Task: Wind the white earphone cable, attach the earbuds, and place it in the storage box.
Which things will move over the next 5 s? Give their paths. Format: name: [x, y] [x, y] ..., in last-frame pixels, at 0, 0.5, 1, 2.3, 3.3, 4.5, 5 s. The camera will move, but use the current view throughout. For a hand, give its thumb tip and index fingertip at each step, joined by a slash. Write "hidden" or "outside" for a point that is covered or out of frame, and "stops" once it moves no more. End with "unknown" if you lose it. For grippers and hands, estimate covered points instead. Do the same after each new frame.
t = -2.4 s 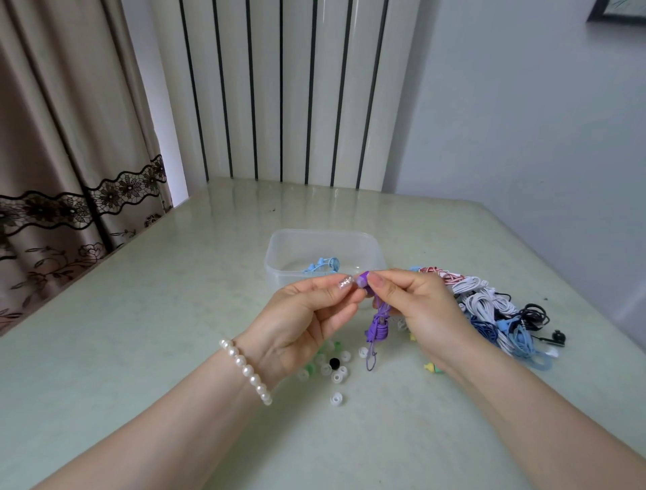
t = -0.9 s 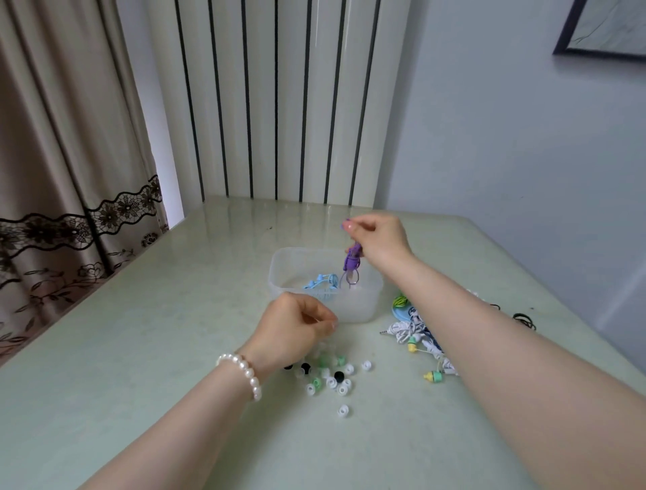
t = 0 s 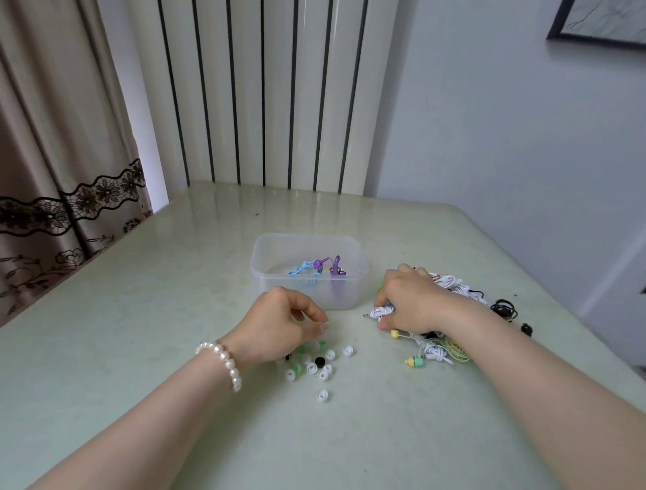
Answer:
white earphones: [383, 312] [381, 279] [355, 305] [395, 337] [372, 316] [367, 320] [379, 308]
white silicone ear tip: [348, 351] [348, 351] [348, 351] [352, 348] [337, 300] [342, 302] [352, 277]
left hand: [327, 324]/[327, 323] [335, 298]/[340, 294] [334, 301]/[345, 295] [359, 341]/[357, 321] [334, 306]/[337, 298] [336, 309]/[339, 302] [329, 290]/[341, 289]
right hand: [374, 320]/[370, 302] [371, 266]/[379, 262] [351, 311]/[359, 292] [365, 330]/[364, 332] [349, 301]/[345, 294] [343, 299]/[341, 297] [361, 279]/[349, 281]

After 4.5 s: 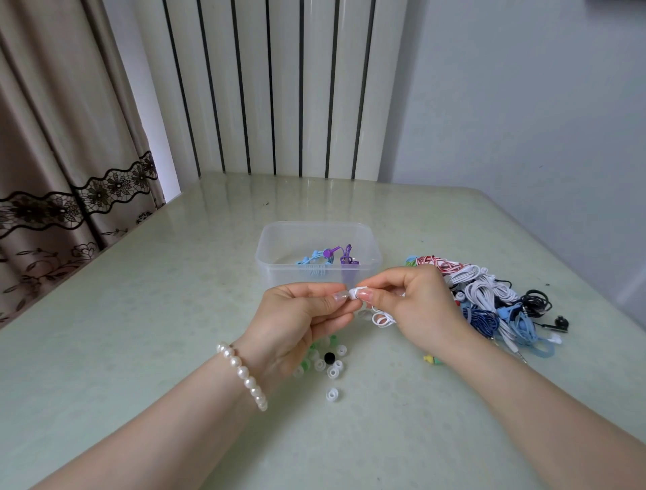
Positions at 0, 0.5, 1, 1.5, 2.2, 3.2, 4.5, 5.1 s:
white earphones: [378, 314] [392, 301] [383, 307] [380, 307] stops
white silicone ear tip: [352, 294] [362, 267] [365, 284] [367, 283] [369, 281] [365, 277] [366, 274] hidden
white silicone ear tip: [341, 350] [341, 350] [341, 350] [341, 350] [344, 304] [348, 298] [354, 293] [352, 283]
left hand: [346, 302]/[349, 294] [339, 281]/[351, 280] [340, 304]/[349, 294] [350, 304]/[346, 305] [343, 307]/[340, 307] [343, 294]/[348, 296] [346, 296]/[355, 290] [345, 294]/[353, 289]
right hand: [354, 290]/[351, 288] [373, 269]/[359, 272] [365, 282]/[355, 272] [355, 290]/[354, 281] [356, 300]/[358, 293] [354, 294]/[352, 287] [354, 291]/[352, 285] [361, 285]/[348, 284]

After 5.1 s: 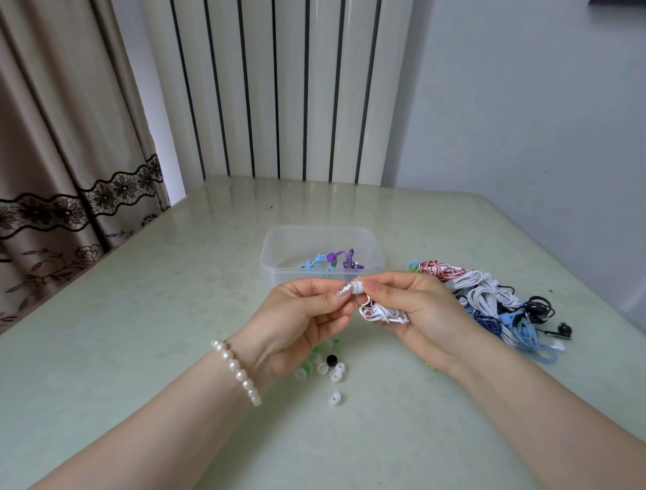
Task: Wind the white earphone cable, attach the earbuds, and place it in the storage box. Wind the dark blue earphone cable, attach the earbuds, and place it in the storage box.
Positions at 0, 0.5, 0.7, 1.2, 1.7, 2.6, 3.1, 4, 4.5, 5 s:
white earphones: [381, 311] [378, 270] [350, 219] [281, 265] stops
dark blue earphones: [488, 324] [488, 324] [488, 324] [488, 324] [488, 324] [452, 283] [375, 271] [405, 363] [397, 351] [403, 351]
white silicone ear tip: [355, 288] [349, 246] [326, 202] hidden hidden hidden hidden hidden hidden hidden
black silicone ear tip: hidden [295, 334] [295, 334] [295, 334] [295, 334] [295, 334] [295, 334] [295, 334] [295, 334] [315, 316]
left hand: [348, 299]/[356, 293] [326, 271]/[331, 272] [307, 261]/[310, 270] [324, 280]/[322, 292] [343, 318]/[344, 315] [330, 296]/[334, 295] [329, 250]/[367, 266] [357, 291]/[359, 291] [304, 271]/[304, 278] [299, 326]/[304, 322]
right hand: [364, 290]/[351, 289] [360, 252]/[350, 247] [329, 207]/[329, 197] [274, 206]/[285, 235] [408, 321]/[406, 315] [455, 281]/[458, 271] [378, 290]/[377, 260] [344, 310]/[333, 306] [366, 281]/[358, 290] [368, 284]/[361, 294]

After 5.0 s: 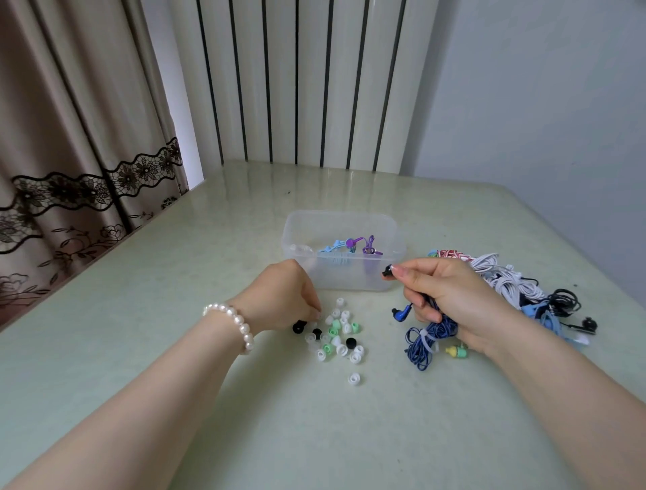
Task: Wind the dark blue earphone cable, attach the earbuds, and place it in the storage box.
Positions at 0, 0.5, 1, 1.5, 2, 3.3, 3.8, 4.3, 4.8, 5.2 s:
dark blue earphones: [428, 334] [423, 335] [423, 336] [422, 337] [421, 338] [407, 288] [423, 325] [424, 323] [423, 321] [424, 327]
black silicone ear tip: [336, 299] [362, 278] [374, 278] [374, 281] [377, 283] [376, 274] [380, 271] [391, 265] stops
left hand: [318, 309]/[323, 306] [357, 276]/[359, 273] [368, 287]/[376, 278] [368, 285]/[375, 281] [368, 288]/[374, 282] [368, 283]/[373, 276] [370, 281]/[373, 271] [377, 292]/[391, 264] [374, 288]/[392, 261] [372, 286]/[391, 261]
right hand: [390, 269]/[382, 279] [387, 272]/[385, 288] [386, 267]/[385, 285] [383, 271]/[383, 285] [381, 277]/[380, 283] [380, 274]/[374, 284] [388, 263]/[386, 277] [394, 259]/[390, 266] [395, 261]/[391, 272] [398, 262]/[401, 282]

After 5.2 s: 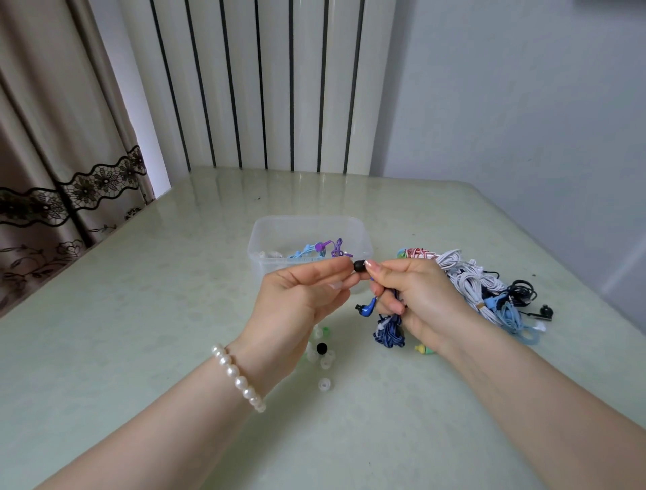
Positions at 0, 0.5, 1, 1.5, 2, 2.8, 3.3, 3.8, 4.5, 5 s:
dark blue earphones: [390, 327] [393, 327] [380, 327] [378, 327] [378, 327] [384, 328] [380, 330] [381, 329] [380, 336] [374, 336]
black silicone ear tip: [359, 266] [361, 266] [366, 250] hidden hidden hidden hidden hidden hidden hidden
left hand: [338, 290]/[355, 263] [351, 296]/[379, 271] [359, 300]/[361, 291] [349, 294]/[353, 294] [326, 265]/[324, 283] [277, 305]/[285, 301] [334, 290]/[344, 280] [334, 293]/[339, 286] [342, 299]/[344, 290] [341, 297]/[343, 289]
right hand: [364, 264]/[367, 284] [364, 265]/[368, 284] [368, 250]/[351, 260] [352, 284]/[351, 245] [347, 284]/[346, 277] [354, 278]/[354, 278] [359, 278]/[347, 266] [346, 281]/[344, 270] [345, 289]/[342, 282] [347, 285]/[341, 284]

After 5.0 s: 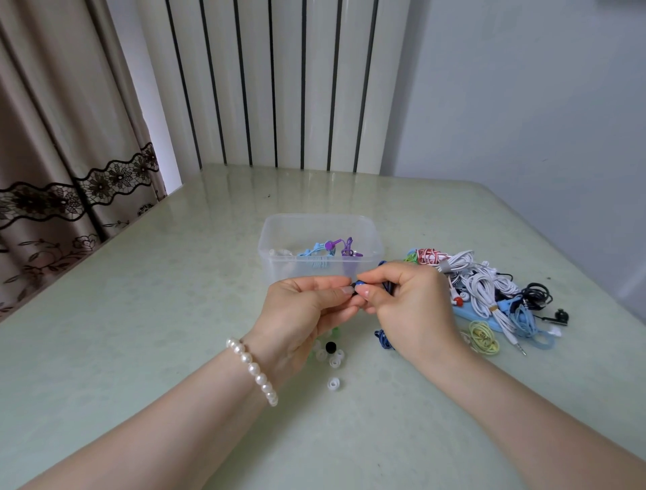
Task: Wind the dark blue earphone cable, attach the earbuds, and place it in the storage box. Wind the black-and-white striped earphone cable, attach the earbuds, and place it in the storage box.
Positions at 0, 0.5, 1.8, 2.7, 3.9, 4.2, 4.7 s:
dark blue earphones: [385, 336] [383, 337] [389, 332] [334, 210] [306, 246] stops
black silicone ear tip: [353, 289] [349, 285] [355, 279] [307, 151] hidden hidden hidden
left hand: [352, 296]/[353, 288] [348, 291]/[353, 281] [349, 286]/[350, 275] [305, 277]/[306, 282] [321, 312]/[323, 308] [341, 310]/[343, 311] [336, 308]/[341, 310]
right hand: [357, 285]/[351, 283] [354, 285]/[350, 283] [358, 281]/[349, 277] [314, 156]/[314, 142] [389, 287]/[388, 286] [439, 259]/[433, 254] [427, 288]/[417, 274]

